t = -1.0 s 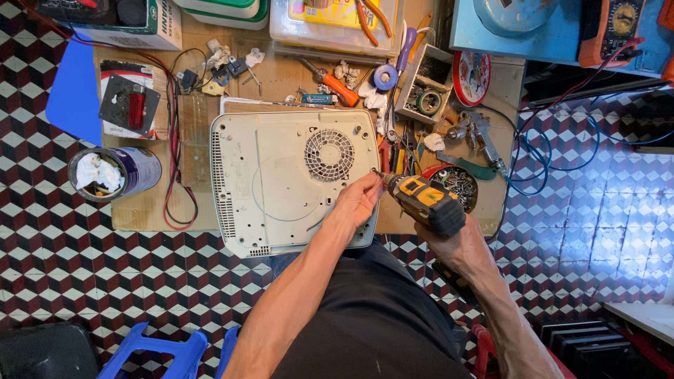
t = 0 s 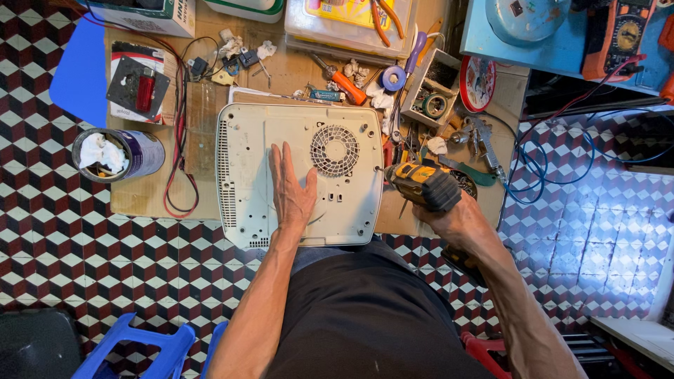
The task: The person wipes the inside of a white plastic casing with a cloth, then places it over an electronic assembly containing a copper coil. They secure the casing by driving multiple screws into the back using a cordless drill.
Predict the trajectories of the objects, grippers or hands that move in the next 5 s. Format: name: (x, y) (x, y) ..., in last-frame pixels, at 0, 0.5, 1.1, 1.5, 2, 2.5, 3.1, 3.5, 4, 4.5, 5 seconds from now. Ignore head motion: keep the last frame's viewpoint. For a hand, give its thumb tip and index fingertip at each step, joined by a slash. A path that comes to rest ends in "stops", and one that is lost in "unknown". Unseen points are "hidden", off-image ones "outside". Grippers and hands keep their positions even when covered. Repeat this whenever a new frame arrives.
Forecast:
yellow and black cordless drill: (437, 198) (433, 199) (434, 197) (443, 192) (522, 195) (500, 217) (473, 185) (472, 171) (447, 166) stops
white plastic appliance casing: (299, 176) (299, 176) (299, 176) (299, 176) (306, 174) (311, 171) (314, 174) (307, 177) (301, 173) stops
crumpled dirty tissue: (231, 46) (231, 46) (231, 46) (231, 46) (231, 46) (231, 46) (231, 46) (231, 46) (231, 46) (216, 51) (200, 56)
left hand: (316, 172)/(283, 143) (312, 171)/(284, 144) (311, 174)/(287, 145) (311, 174)/(288, 146) (309, 174)/(302, 152) (310, 187)/(308, 167) (227, 183)/(210, 175) (226, 163)/(222, 171) (205, 145)/(208, 150) (239, 67)/(235, 40) (188, 47)/(186, 43)
right hand: (417, 208)/(424, 202) (417, 209)/(422, 200) (416, 206)/(419, 189) (422, 204)/(411, 158) (492, 194)/(500, 182) (479, 215)/(479, 206) (465, 188)/(468, 195) (468, 182)/(484, 187) (359, 164)/(374, 168) (332, 170)/(373, 167) (330, 175)/(369, 171)

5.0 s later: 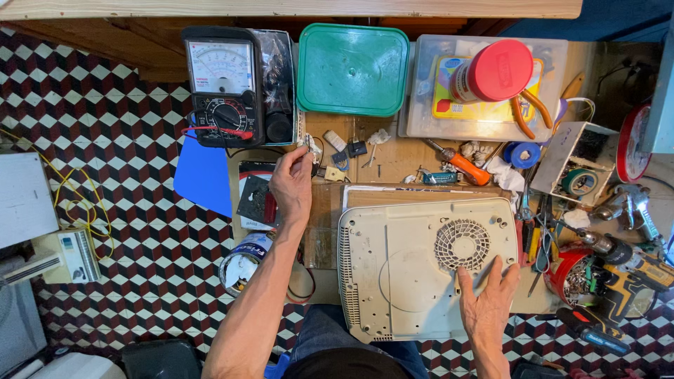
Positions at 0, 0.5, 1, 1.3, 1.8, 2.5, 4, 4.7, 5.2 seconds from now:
crumpled dirty tissue: (312, 147) (317, 142) (331, 124) stops
bunch of small wired capacitors: (337, 166) (337, 166) (337, 164) (333, 152) stops
left hand: (309, 155)/(305, 148) (309, 151)/(307, 137) (329, 181)/(331, 167) (323, 160)/(324, 144) (349, 179)/(343, 173) (347, 206)/(338, 195) (502, 229)/(478, 184) (501, 232)/(475, 204) (442, 177)/(450, 167)
right hand: (460, 272)/(500, 260) (459, 273)/(499, 260) (455, 273)/(494, 262) (457, 274)/(497, 262) (458, 273)/(496, 260) (497, 276)/(519, 273) (503, 278)/(507, 269) (505, 279)/(506, 283) (516, 194)/(525, 178)

